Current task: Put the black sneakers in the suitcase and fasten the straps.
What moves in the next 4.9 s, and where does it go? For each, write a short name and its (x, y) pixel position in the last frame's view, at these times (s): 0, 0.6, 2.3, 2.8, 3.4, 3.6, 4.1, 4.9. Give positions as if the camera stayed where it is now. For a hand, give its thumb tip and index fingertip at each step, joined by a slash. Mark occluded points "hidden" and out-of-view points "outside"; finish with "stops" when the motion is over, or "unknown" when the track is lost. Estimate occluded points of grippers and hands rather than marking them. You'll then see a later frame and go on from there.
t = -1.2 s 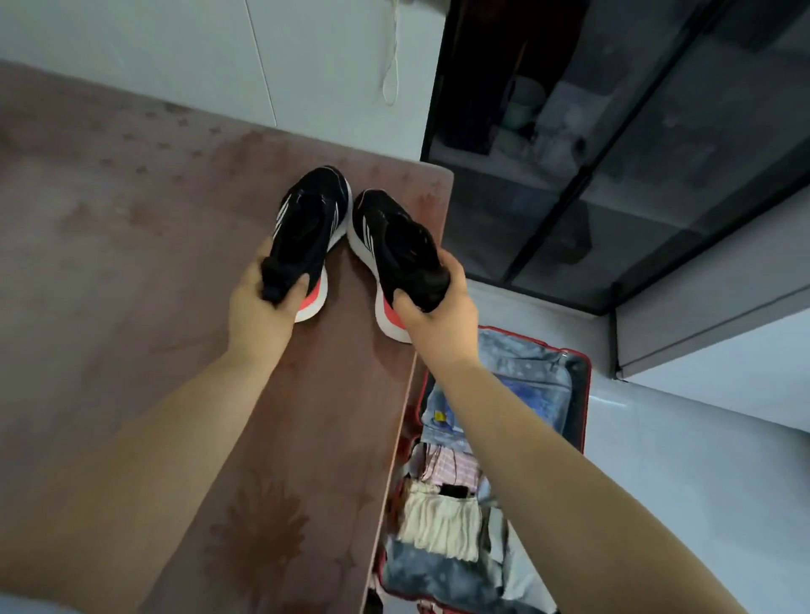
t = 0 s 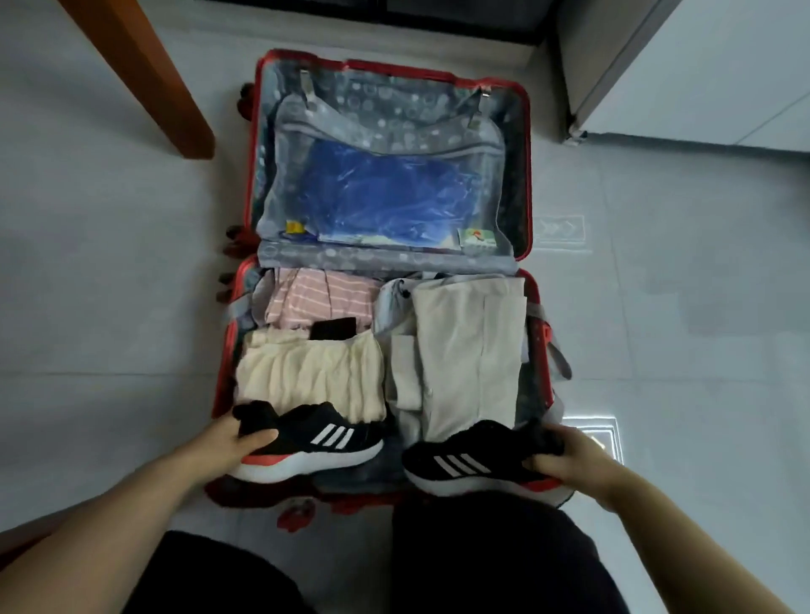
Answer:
black sneaker with white stripes: (308, 443) (300, 443) (329, 441) stops
black sneaker with white stripes: (481, 462) (430, 451) (440, 451) stops
gray suitcase strap with buckle: (239, 308) (239, 308) (208, 333) (312, 336) (315, 345) (316, 345) (323, 345) (322, 351)
gray suitcase strap with buckle: (554, 354) (554, 354) (516, 378) (533, 355) (373, 369) (372, 368) (372, 357) (370, 360)
left hand: (275, 438)/(276, 421) (236, 451)/(219, 427) (227, 345)/(226, 342) (322, 361)/(322, 354) (334, 375)/(333, 345) (334, 373)/(335, 345) (338, 371)/(337, 343) (329, 380)/(332, 346)
right hand: (527, 470)/(519, 447) (453, 448)/(473, 418) (511, 372)/(503, 373) (539, 347)/(535, 332) (360, 387)/(364, 366) (351, 374)/(360, 369) (355, 359)/(348, 355) (351, 389)/(340, 331)

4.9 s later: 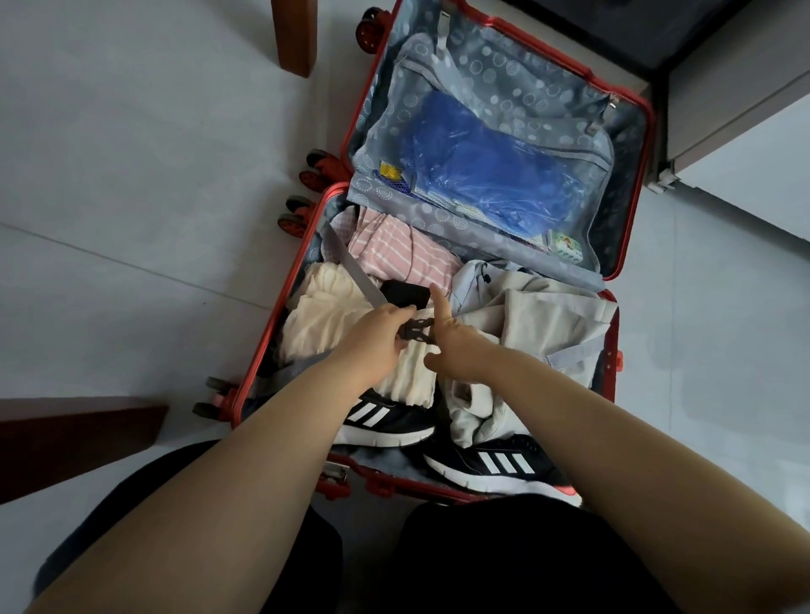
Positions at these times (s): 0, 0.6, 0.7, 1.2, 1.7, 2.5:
gray suitcase strap with buckle: (440, 333) (528, 369) stops
red suitcase lid with gray lining: (497, 146) (497, 146) (497, 146) (540, 162) (572, 130) (562, 218)
left hand: (402, 337)/(416, 297) (418, 353)/(429, 292) (458, 347)/(455, 288) (537, 304)/(520, 252) (694, 66)/outside (800, 324)/outside
right hand: (426, 356)/(434, 281) (618, 361)/(628, 319) (637, 349)/(647, 319) (636, 227)/(635, 226) (672, 212)/(684, 184) outside

